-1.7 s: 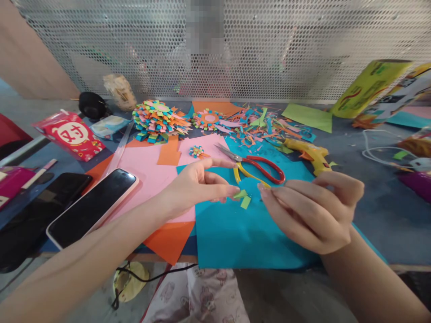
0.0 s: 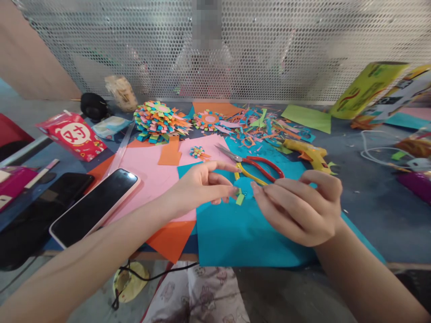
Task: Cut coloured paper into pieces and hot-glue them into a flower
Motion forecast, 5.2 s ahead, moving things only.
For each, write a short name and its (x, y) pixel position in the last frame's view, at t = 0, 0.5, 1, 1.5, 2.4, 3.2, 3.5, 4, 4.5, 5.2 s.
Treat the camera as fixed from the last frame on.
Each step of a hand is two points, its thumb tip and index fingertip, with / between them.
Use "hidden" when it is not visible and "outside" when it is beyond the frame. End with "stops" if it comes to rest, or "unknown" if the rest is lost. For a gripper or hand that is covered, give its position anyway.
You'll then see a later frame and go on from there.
small green paper pieces: (240, 196) (245, 176) (239, 168) (237, 173) (229, 179) (219, 168) (215, 167) (210, 170) stops
small orange paper circle: (237, 183) (237, 183) (237, 183) (237, 183) (237, 183) (227, 172) (223, 172) (211, 180) stops
left hand: (243, 192)/(237, 173) (230, 161)/(227, 162) (232, 171)/(230, 157) (234, 174)/(226, 160) (232, 185)/(228, 163) (231, 177)/(221, 158) (227, 174)/(217, 157) (215, 181)/(212, 163) (130, 192)/(103, 171) (128, 191)/(83, 166)
right hand: (258, 188)/(254, 199) (256, 178)/(254, 187) (244, 181)/(250, 187) (246, 183)/(251, 192) (245, 184)/(250, 193) (241, 180)/(240, 184) (261, 164)/(243, 159) (269, 159)/(264, 129) (261, 162)/(255, 165) (262, 161)/(254, 166)

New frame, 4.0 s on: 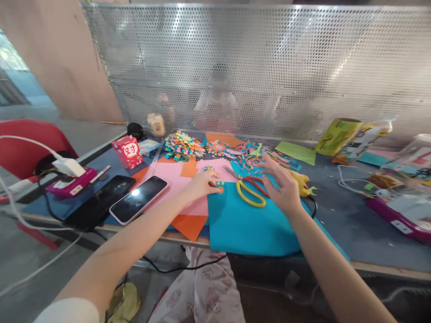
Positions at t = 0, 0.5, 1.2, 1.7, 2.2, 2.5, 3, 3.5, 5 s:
left hand: (223, 191)/(221, 178) (162, 191)/(145, 176) (161, 190)/(134, 170) (160, 191)/(131, 170) (122, 191)/(99, 174) (123, 191)/(89, 174) (69, 239)/(68, 223) (88, 220)/(81, 189) (94, 220)/(86, 188)
right hand: (260, 176)/(257, 157) (257, 178)/(253, 181) (257, 178)/(252, 182) (260, 178)/(255, 180) (259, 179)/(253, 183) (259, 179)/(254, 183) (258, 180)/(254, 183) (260, 179)/(257, 183) (255, 179)/(262, 187)

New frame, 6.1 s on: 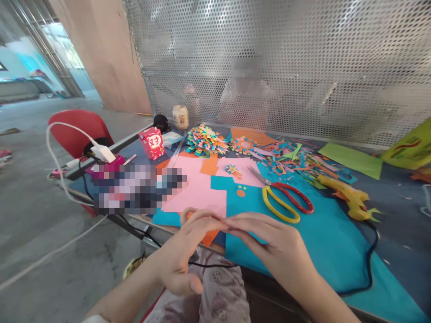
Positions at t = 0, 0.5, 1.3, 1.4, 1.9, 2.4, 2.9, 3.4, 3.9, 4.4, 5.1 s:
left hand: (197, 313)/(231, 227) (225, 297)/(243, 231) (229, 226)/(229, 225) (225, 221)/(220, 215) (232, 221)/(235, 211) (231, 220)/(236, 208) (232, 212)/(222, 202) (237, 195)/(237, 183) (239, 257)/(243, 230) (249, 286)/(258, 255) outside
right hand: (236, 225)/(224, 228) (251, 228)/(238, 230) (266, 222)/(258, 228) (264, 222)/(259, 233) (250, 235)/(236, 226) (238, 228)/(225, 221) (284, 180)/(283, 187) (257, 178)/(250, 167) (245, 196)/(235, 186) (244, 196)/(236, 188) (254, 188)/(239, 182)

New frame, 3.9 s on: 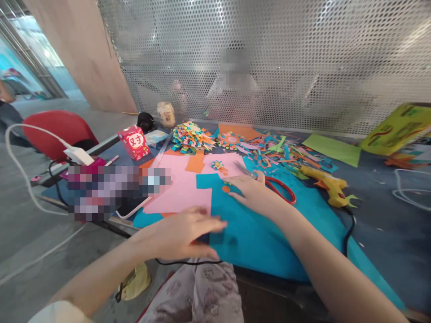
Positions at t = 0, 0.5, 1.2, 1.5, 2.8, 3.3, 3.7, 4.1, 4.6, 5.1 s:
small green paper pieces: (228, 184) (228, 184) (228, 184) (228, 184) (228, 184) (228, 184) (228, 184) (228, 181) (233, 180) (240, 177)
left hand: (220, 253)/(227, 225) (229, 282)/(241, 248) outside (261, 281)/(259, 235) (286, 308)/(305, 302) outside unknown
right hand: (231, 191)/(222, 182) (230, 191)/(222, 183) (239, 182)/(225, 178) (248, 184)/(225, 176) (239, 187)/(224, 179) (238, 186)/(225, 179) (229, 188)/(223, 175) (232, 185)/(223, 172) (236, 183)/(231, 166) (240, 175)/(243, 160)

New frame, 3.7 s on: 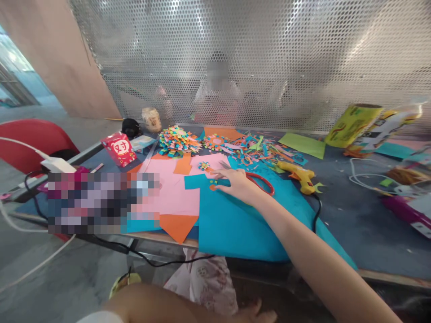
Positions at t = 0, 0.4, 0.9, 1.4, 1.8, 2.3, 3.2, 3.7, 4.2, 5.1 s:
small green paper pieces: (213, 182) (214, 180) (218, 179) (224, 175) (229, 171) (230, 173) (227, 175) stops
small orange paper circle: (213, 188) (213, 188) (213, 188) hidden hidden hidden hidden hidden hidden (210, 171)
right hand: (216, 186)/(210, 175) (219, 184)/(209, 172) (221, 181)/(215, 166) (225, 173)/(226, 160) (224, 171)/(232, 160) (229, 171)/(235, 160) (226, 175)/(230, 163) (226, 174)/(231, 163) (228, 174)/(232, 163) (227, 175)/(220, 165)

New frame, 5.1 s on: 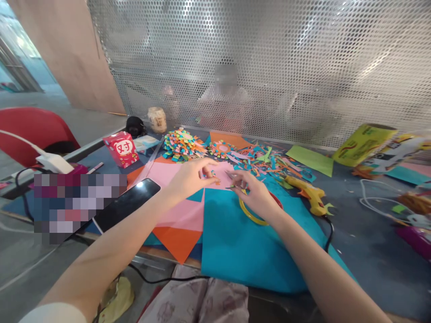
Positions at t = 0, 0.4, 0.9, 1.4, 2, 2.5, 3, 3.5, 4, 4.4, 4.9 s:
small green paper pieces: (233, 188) (230, 183) (228, 182) (228, 184) (229, 183) (228, 187) (221, 214) stops
small orange paper circle: (217, 181) (224, 187) (225, 187) (225, 189) (225, 188) (217, 180) (217, 180) (217, 180) (217, 180) hidden hidden
left hand: (217, 175)/(218, 166) (224, 190)/(226, 174) (226, 185)/(224, 175) (229, 188)/(227, 174) (227, 186)/(226, 174) (205, 168)/(209, 163) (224, 147)/(220, 142) (206, 129)/(201, 124) unknown
right hand: (234, 188)/(227, 175) (231, 187)/(232, 169) (229, 189)/(232, 173) (230, 188)/(233, 176) (229, 187)/(232, 176) (235, 188)/(227, 180) (232, 214)/(216, 201) (236, 192)/(225, 185) (190, 154)/(189, 136) (180, 155)/(187, 136) (183, 145)/(186, 138)

